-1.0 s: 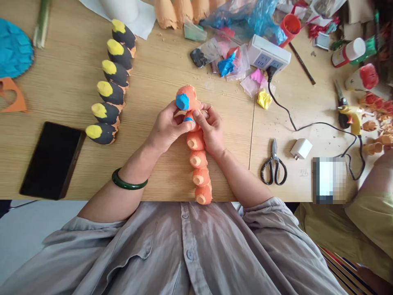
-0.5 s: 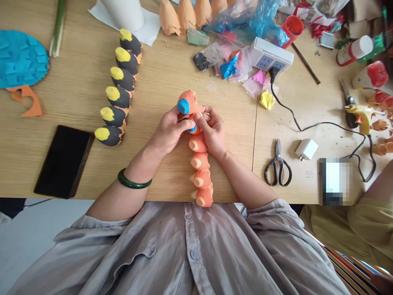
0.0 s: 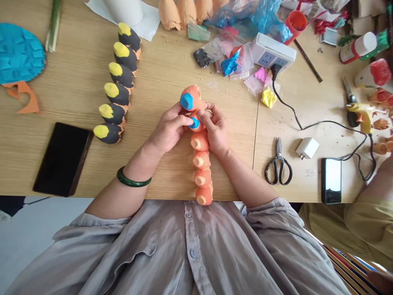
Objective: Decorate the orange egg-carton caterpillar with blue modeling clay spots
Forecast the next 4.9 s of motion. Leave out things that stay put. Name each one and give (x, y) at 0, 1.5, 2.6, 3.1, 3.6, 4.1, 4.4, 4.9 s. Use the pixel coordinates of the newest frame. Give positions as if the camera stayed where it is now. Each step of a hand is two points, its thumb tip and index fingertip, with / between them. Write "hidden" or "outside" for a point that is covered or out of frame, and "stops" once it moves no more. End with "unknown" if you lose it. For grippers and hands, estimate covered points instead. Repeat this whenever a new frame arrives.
orange egg-carton caterpillar with blue clay spots: (199, 143) (198, 143) (202, 142) (205, 143) (203, 143) (203, 144) (205, 143) (209, 142)
left hand: (195, 121)/(199, 109) (200, 120)/(200, 101) (199, 118)/(198, 103) (202, 126)/(200, 106) (201, 120)/(200, 103) (201, 128)/(201, 108) (204, 128)/(201, 105) (209, 132)/(202, 106)
right hand: (194, 105)/(198, 110) (194, 105)/(199, 110) (200, 104)/(200, 107) (198, 105)/(199, 110) (197, 105)/(199, 109) (195, 106)/(198, 111) (199, 105)/(199, 109) (202, 102)/(206, 112)

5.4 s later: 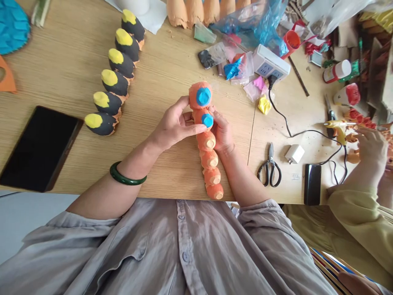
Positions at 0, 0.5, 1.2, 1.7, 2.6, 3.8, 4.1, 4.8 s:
orange egg-carton caterpillar with blue clay spots: (206, 141) (207, 142) (207, 141) (206, 141) (197, 143) (193, 144) stops
left hand: (208, 128)/(204, 106) (208, 123)/(207, 107) (207, 121)/(206, 106) (204, 126)/(206, 104) (189, 132)/(197, 80) (195, 127)/(199, 84) (194, 129)/(196, 86) (195, 128)/(201, 87)
right hand: (206, 104)/(205, 109) (206, 105)/(203, 110) (204, 104)/(205, 112) (204, 106)/(207, 112) (201, 103)/(202, 110) (198, 105)/(203, 109) stops

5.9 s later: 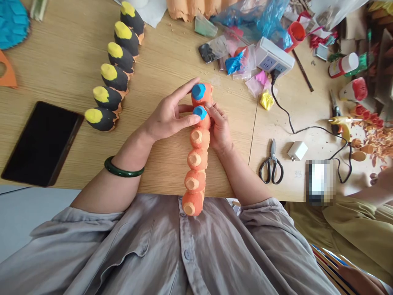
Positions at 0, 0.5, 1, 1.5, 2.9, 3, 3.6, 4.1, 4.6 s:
orange egg-carton caterpillar with blue clay spots: (199, 143) (207, 144) (207, 144) (202, 144) (195, 145) (196, 144) (201, 141) (201, 141) (206, 142)
left hand: (200, 122)/(205, 74) (200, 124)/(206, 75) (200, 123)/(204, 77) (200, 123)/(206, 78) (198, 125)/(204, 80) (199, 125)/(204, 79) (202, 127)/(206, 75) (205, 120)/(209, 79) (205, 122)/(207, 83)

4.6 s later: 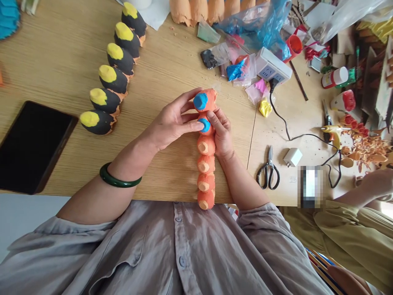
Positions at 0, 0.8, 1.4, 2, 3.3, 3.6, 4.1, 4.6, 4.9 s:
orange egg-carton caterpillar with blue clay spots: (206, 147) (204, 147) (199, 150) (197, 151) (197, 150) (201, 149) (205, 148) (199, 152) (199, 152)
left hand: (206, 129)/(209, 90) (204, 129)/(212, 92) (206, 127)/(210, 94) (204, 123)/(209, 95) (203, 124)/(211, 97) (203, 112)/(210, 96) (211, 129)/(211, 93) (206, 124)/(214, 97) (204, 123)/(214, 99)

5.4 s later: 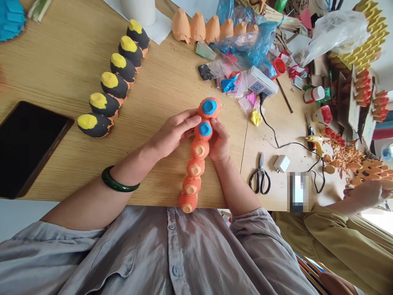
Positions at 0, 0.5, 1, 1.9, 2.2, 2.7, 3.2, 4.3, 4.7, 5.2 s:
left hand: (204, 116)/(209, 116) (205, 123)/(205, 112) (208, 127)/(208, 114) (207, 132)/(210, 114) (208, 131)/(210, 111) (205, 130)/(206, 106) (208, 134)/(208, 106) (205, 133)/(210, 109) (206, 131)/(210, 107) (207, 134)/(211, 105)

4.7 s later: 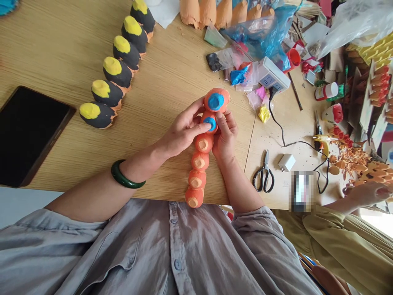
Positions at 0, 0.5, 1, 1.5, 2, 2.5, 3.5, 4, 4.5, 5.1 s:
left hand: (213, 126)/(219, 100) (215, 129)/(220, 98) (216, 123)/(216, 100) (208, 124)/(216, 101) (213, 118)/(214, 100) (212, 117)/(213, 105) (208, 122)/(212, 109) (206, 113)/(212, 108) (212, 128)/(215, 107) (202, 125)/(211, 109)
right hand: (216, 109)/(216, 112) (217, 109)/(217, 110) (216, 108)/(215, 109) (217, 110)/(216, 111) (218, 109)/(217, 112) (214, 110)/(214, 109) (208, 112)/(211, 111) (213, 111)/(213, 110) stops

